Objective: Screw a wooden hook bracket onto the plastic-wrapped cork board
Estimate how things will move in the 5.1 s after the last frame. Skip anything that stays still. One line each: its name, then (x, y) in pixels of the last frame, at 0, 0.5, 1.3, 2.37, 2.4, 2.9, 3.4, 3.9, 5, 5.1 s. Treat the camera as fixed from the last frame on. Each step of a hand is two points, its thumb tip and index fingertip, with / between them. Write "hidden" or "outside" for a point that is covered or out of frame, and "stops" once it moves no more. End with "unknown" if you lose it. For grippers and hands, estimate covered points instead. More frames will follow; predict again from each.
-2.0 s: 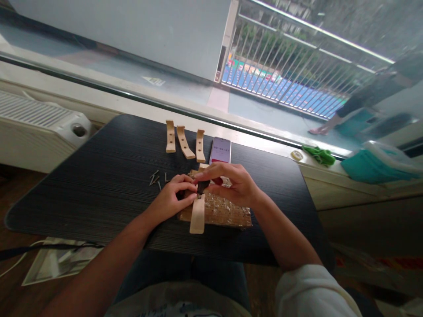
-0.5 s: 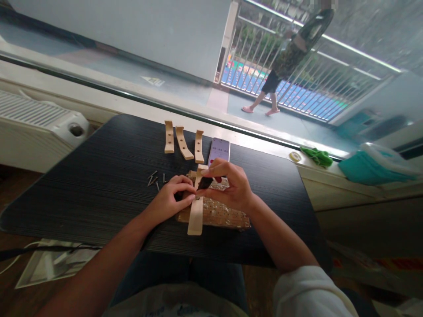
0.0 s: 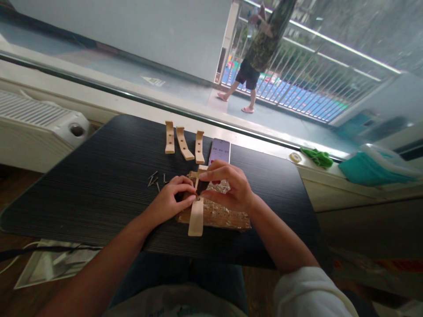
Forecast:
right hand: (202, 195)/(201, 183) (208, 191)/(199, 181) (204, 196)/(195, 184) (200, 197)/(205, 181) (200, 197)/(205, 181) (197, 194)/(204, 180) (208, 190)/(197, 185) (204, 191)/(187, 187) (204, 196)/(197, 180) (204, 197)/(199, 180)

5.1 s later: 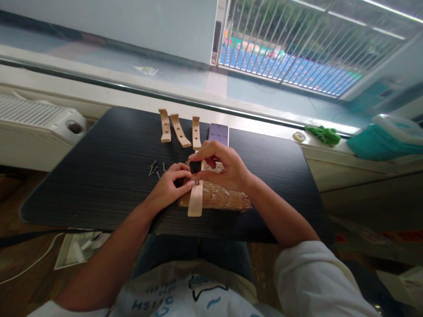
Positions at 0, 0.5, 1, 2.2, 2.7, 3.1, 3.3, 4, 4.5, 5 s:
right hand: (194, 178)/(189, 162) (191, 178)/(193, 162) (189, 177)/(194, 161) (197, 170)/(179, 159) (197, 169)/(176, 166) (196, 171)/(178, 164) (195, 172)/(180, 164) (192, 177)/(183, 163) (191, 179)/(186, 163) (188, 171)/(188, 160)

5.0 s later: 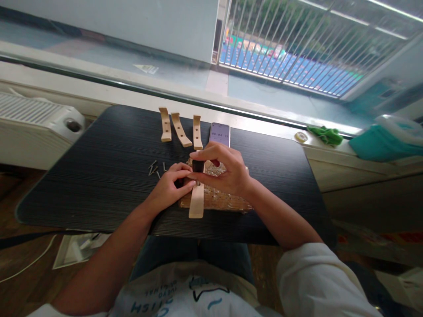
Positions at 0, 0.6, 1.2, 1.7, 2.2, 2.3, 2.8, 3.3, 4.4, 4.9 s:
right hand: (190, 171)/(190, 160) (199, 169)/(186, 159) (202, 168)/(182, 166) (202, 171)/(184, 163) (197, 174)/(183, 163) (197, 174)/(184, 164) (197, 178)/(186, 164) (196, 179)/(189, 162) (192, 173)/(196, 160) (201, 169)/(191, 160)

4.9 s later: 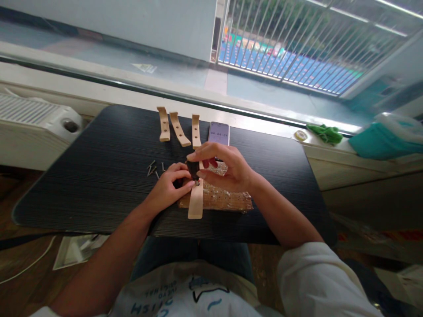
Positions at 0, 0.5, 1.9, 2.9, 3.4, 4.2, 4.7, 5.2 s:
right hand: (199, 169)/(189, 160) (197, 171)/(187, 160) (198, 171)/(180, 163) (194, 178)/(187, 162) (191, 175)/(193, 160) (189, 175)/(191, 162) (198, 171)/(187, 163) (200, 177)/(182, 166)

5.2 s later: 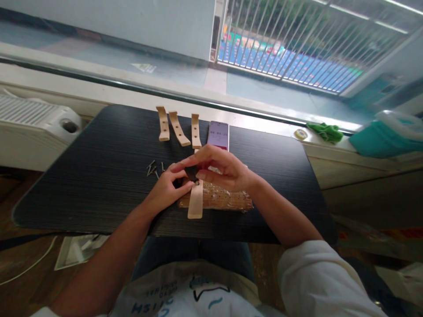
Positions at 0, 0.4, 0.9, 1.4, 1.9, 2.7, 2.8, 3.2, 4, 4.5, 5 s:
right hand: (199, 176)/(181, 166) (199, 173)/(183, 164) (197, 173)/(182, 162) (196, 178)/(187, 164) (195, 180)/(188, 162) (192, 180)/(193, 162) (191, 180)/(194, 163) (191, 179)/(193, 162) (197, 174)/(189, 165) (199, 171)/(186, 167) (200, 172)/(185, 164)

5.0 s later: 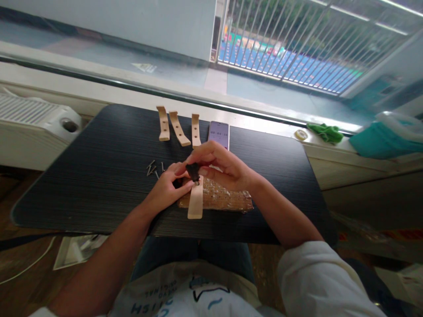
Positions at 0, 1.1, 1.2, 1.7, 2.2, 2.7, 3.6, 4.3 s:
right hand: (201, 172)/(185, 164) (197, 178)/(183, 168) (198, 179)/(183, 167) (197, 178)/(188, 166) (196, 180)/(192, 166) (194, 186)/(193, 165) (196, 183)/(187, 167) (197, 172)/(183, 164)

